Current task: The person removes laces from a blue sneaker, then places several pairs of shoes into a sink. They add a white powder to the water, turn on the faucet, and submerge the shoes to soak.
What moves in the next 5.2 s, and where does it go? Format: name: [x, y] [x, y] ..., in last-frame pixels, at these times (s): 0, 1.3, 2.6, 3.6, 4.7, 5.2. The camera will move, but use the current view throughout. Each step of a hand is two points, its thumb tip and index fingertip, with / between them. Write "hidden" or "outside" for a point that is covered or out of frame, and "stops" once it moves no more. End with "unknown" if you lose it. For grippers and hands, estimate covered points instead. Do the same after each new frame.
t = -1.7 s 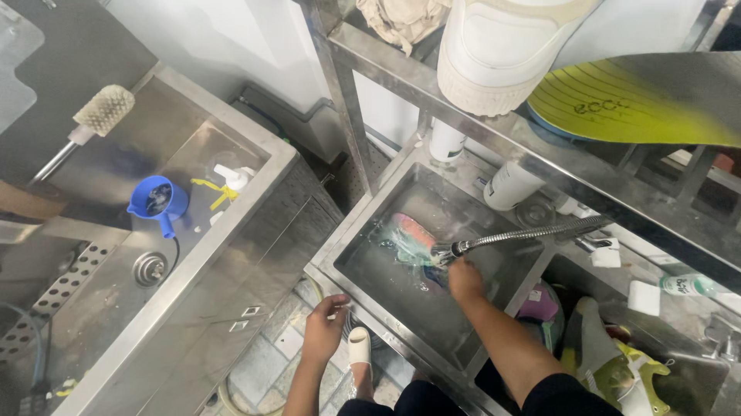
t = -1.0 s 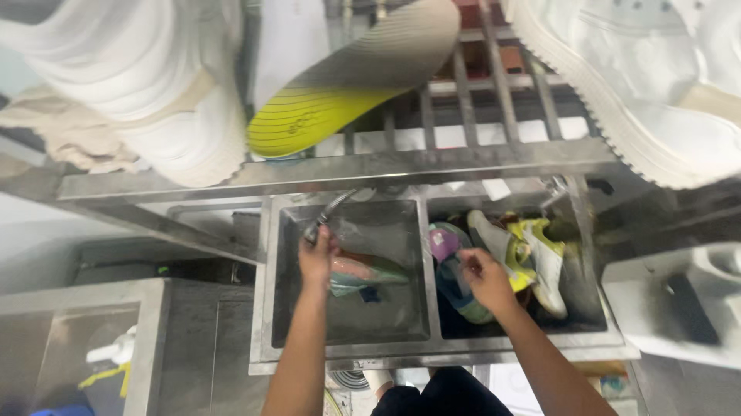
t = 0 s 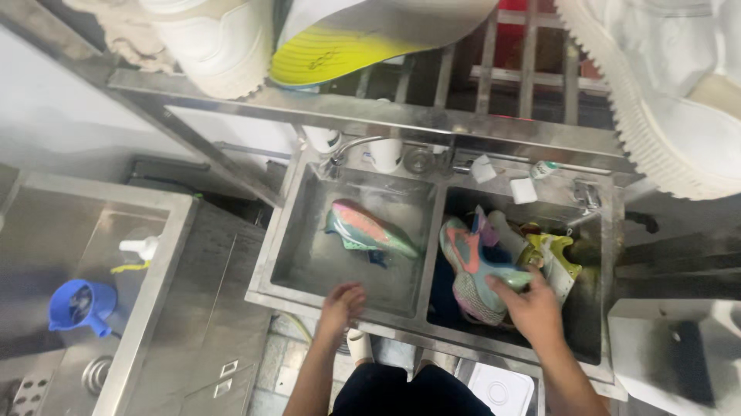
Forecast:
teal and pink sneaker: [477, 273] [340, 267] [327, 261] stops
gray and yellow insole: [376, 35] [376, 35] [376, 35] [410, 137] [390, 266] [383, 272]
left hand: [355, 291]/[358, 284] [292, 293]/[291, 279] [273, 283]/[274, 271] [298, 240]/[303, 209] unknown
right hand: [488, 282]/[506, 271] [358, 268]/[376, 268] [393, 265]/[407, 260] [408, 291]/[392, 249] [399, 276]/[405, 279] [361, 244]/[357, 215]

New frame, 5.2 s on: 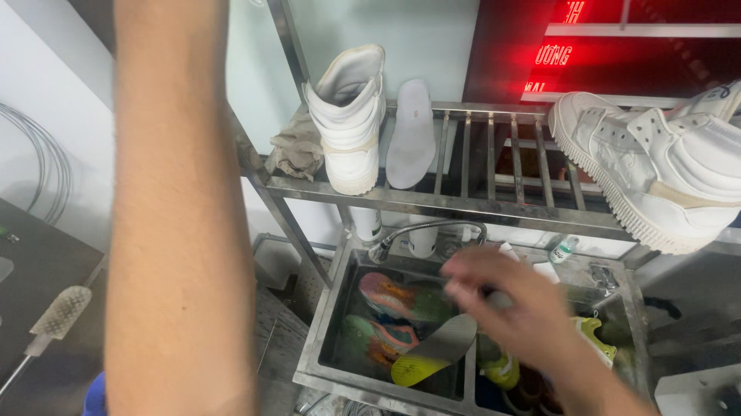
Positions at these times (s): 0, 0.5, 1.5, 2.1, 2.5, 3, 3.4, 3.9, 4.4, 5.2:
gray and yellow insole: [435, 350] [435, 350] [435, 350] [461, 344] [455, 317] [456, 335] [432, 345] [420, 324] [421, 310] [421, 310]
gray and yellow insole: hidden hidden [325, 327] [423, 319] [423, 294] [402, 301] [420, 285] [429, 286] [435, 281] [376, 266]
white and yellow sneaker: [498, 364] [498, 364] [498, 364] [498, 364] [498, 364] [498, 364] [498, 364] [496, 335] [515, 344] [405, 318]
right hand: [453, 294]/[449, 272] [418, 183]/[418, 149] [390, 381]/[389, 363] [463, 354]/[478, 349] [455, 344]/[453, 341] [466, 333]/[460, 329] [444, 339]/[451, 334] [492, 366]/[499, 350] [520, 361]/[525, 354] [441, 348]/[438, 338]

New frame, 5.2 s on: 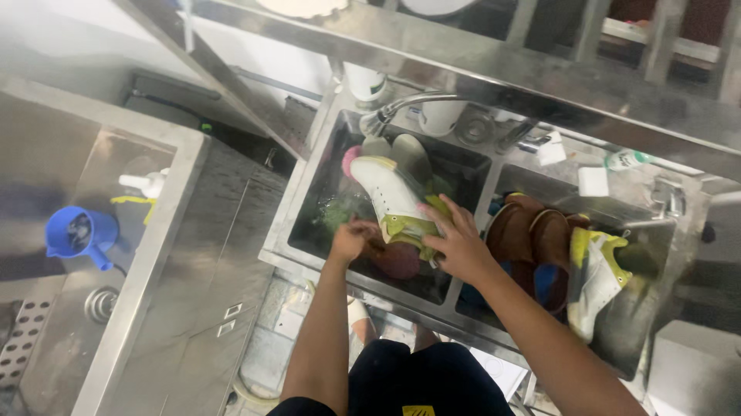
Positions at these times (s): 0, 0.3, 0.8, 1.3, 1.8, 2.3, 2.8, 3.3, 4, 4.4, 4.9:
teal and pink sneaker: [376, 245] [376, 245] [376, 245] [376, 245] [376, 245] [376, 245] [400, 247] [367, 252] stops
white and yellow sneaker: [596, 281] [596, 281] [596, 281] [596, 281] [599, 253] [593, 267] [607, 253] [439, 259] [368, 252] [384, 235] [387, 221]
left hand: [369, 234]/[373, 230] [371, 240]/[365, 211] [404, 240]/[398, 214] [405, 240]/[396, 206] [421, 235]/[416, 201] [414, 248]/[412, 224] [400, 248]/[400, 234] [401, 253]/[389, 220] [328, 234]/[317, 233] [358, 225]/[334, 207] [379, 238]/[362, 199]
right hand: [434, 256]/[432, 245] [418, 239]/[414, 234] [426, 238]/[410, 210] [412, 227]/[397, 208] [567, 262]/[593, 252] [572, 293]/[622, 293] [607, 279]/[629, 278] [448, 297]/[456, 282] [421, 309]/[427, 258] [404, 264]/[413, 237] [403, 220]/[431, 214]

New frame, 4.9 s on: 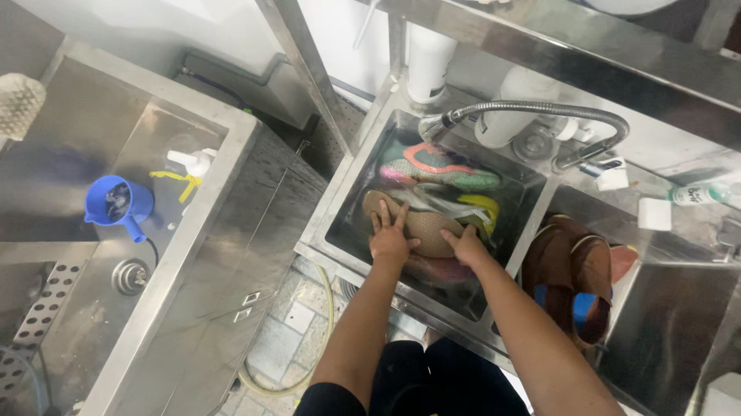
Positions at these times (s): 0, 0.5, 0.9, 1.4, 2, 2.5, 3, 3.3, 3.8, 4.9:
teal and pink sneaker: [440, 170] [440, 170] [440, 170] [440, 170] [440, 170] [438, 172] [438, 171] [440, 172] [458, 173] [459, 177]
white and yellow sneaker: [423, 228] [423, 221] [421, 217] [419, 219] [421, 219] [425, 218] [423, 216] [424, 220] [440, 217] [430, 228]
pair of brown loafers: [570, 280] [570, 280] [570, 280] [570, 280] [570, 280] [570, 280] [570, 280] [570, 280] [570, 280] [606, 268]
left hand: [418, 245]/[405, 203] [415, 243]/[392, 198] [407, 245]/[397, 225] [437, 257]/[438, 240] [422, 254]/[437, 225] [433, 268]/[428, 226] [437, 265]/[433, 222] [427, 252]/[431, 189] [428, 243]/[440, 181] [397, 262]/[399, 246]
right hand: [442, 229]/[470, 226] [443, 246]/[462, 225] [459, 241]/[461, 218] [466, 243]/[459, 222] [461, 236]/[460, 217] [459, 201]/[464, 180] [451, 199]/[458, 175] [449, 205]/[453, 177] [454, 220]/[459, 191] [583, 313]/[587, 306]

